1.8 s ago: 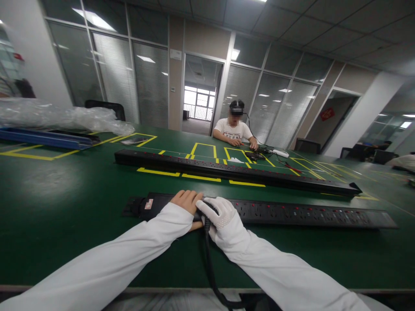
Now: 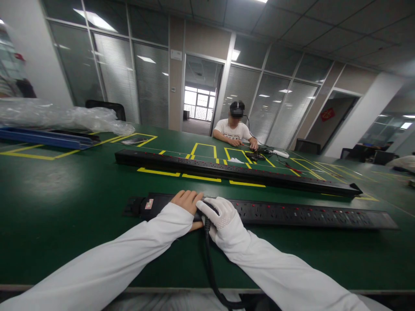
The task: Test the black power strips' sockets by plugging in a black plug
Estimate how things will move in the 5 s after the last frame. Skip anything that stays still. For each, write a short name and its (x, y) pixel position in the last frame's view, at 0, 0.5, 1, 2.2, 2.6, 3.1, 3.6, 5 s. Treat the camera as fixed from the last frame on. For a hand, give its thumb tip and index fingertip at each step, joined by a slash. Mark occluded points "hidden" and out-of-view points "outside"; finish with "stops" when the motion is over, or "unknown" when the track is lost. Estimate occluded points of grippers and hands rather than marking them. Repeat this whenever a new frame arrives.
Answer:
black plug with cable: (207, 213) (208, 212) (209, 213) (208, 213) (208, 213) (208, 214) (208, 214) (228, 204)
right hand: (209, 220)/(199, 202) (208, 219)/(199, 202) (208, 220)/(199, 201) (208, 220)/(199, 203) (208, 218)/(198, 203) (208, 220)/(198, 204) (206, 218)/(198, 204) (225, 205)/(222, 191)

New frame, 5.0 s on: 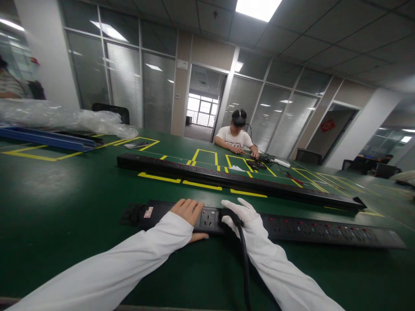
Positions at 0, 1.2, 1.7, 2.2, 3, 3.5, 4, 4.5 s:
black plug with cable: (230, 215) (227, 221) (218, 227) (208, 228) stops
long black power strip with sticker: (270, 227) (268, 224) (262, 228) (257, 225) stops
right hand: (226, 216)/(224, 201) (225, 223)/(221, 209) (220, 228)/(211, 216) (207, 226)/(201, 215) (213, 231)/(201, 217) stops

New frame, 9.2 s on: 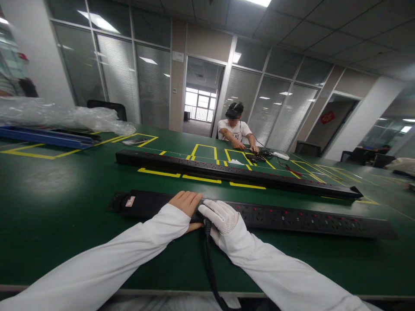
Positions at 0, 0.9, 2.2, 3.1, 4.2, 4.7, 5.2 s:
black plug with cable: (206, 219) (207, 216) (209, 216) (235, 204) (229, 209) (230, 209) (226, 203)
right hand: (212, 223)/(200, 208) (212, 222)/(202, 206) (208, 222)/(203, 206) (234, 205)/(233, 191) (229, 214)/(226, 200) (228, 215)/(225, 200) (224, 207)/(222, 195)

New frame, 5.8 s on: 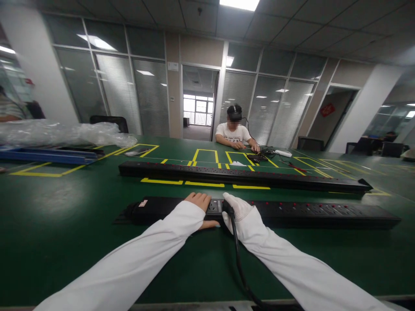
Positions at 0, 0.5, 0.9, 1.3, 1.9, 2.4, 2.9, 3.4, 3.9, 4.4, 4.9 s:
black plug with cable: (228, 207) (226, 207) (207, 209) (207, 210) (204, 228) (201, 229) stops
long black power strip with sticker: (261, 213) (262, 213) (249, 214) (248, 213) (248, 221) stops
left hand: (218, 222)/(211, 199) (220, 219)/(214, 198) (202, 220)/(198, 199) (204, 219)/(200, 199) (199, 221)/(198, 206) (197, 222)/(201, 203) (197, 221)/(199, 208) (197, 220)/(199, 208) (195, 222)/(200, 205) (196, 222)/(200, 206) (197, 219)/(200, 206)
right hand: (226, 213)/(225, 194) (225, 213)/(223, 194) (218, 227)/(213, 201) (213, 220)/(203, 205) (209, 235)/(200, 230) (206, 238)/(198, 236) stops

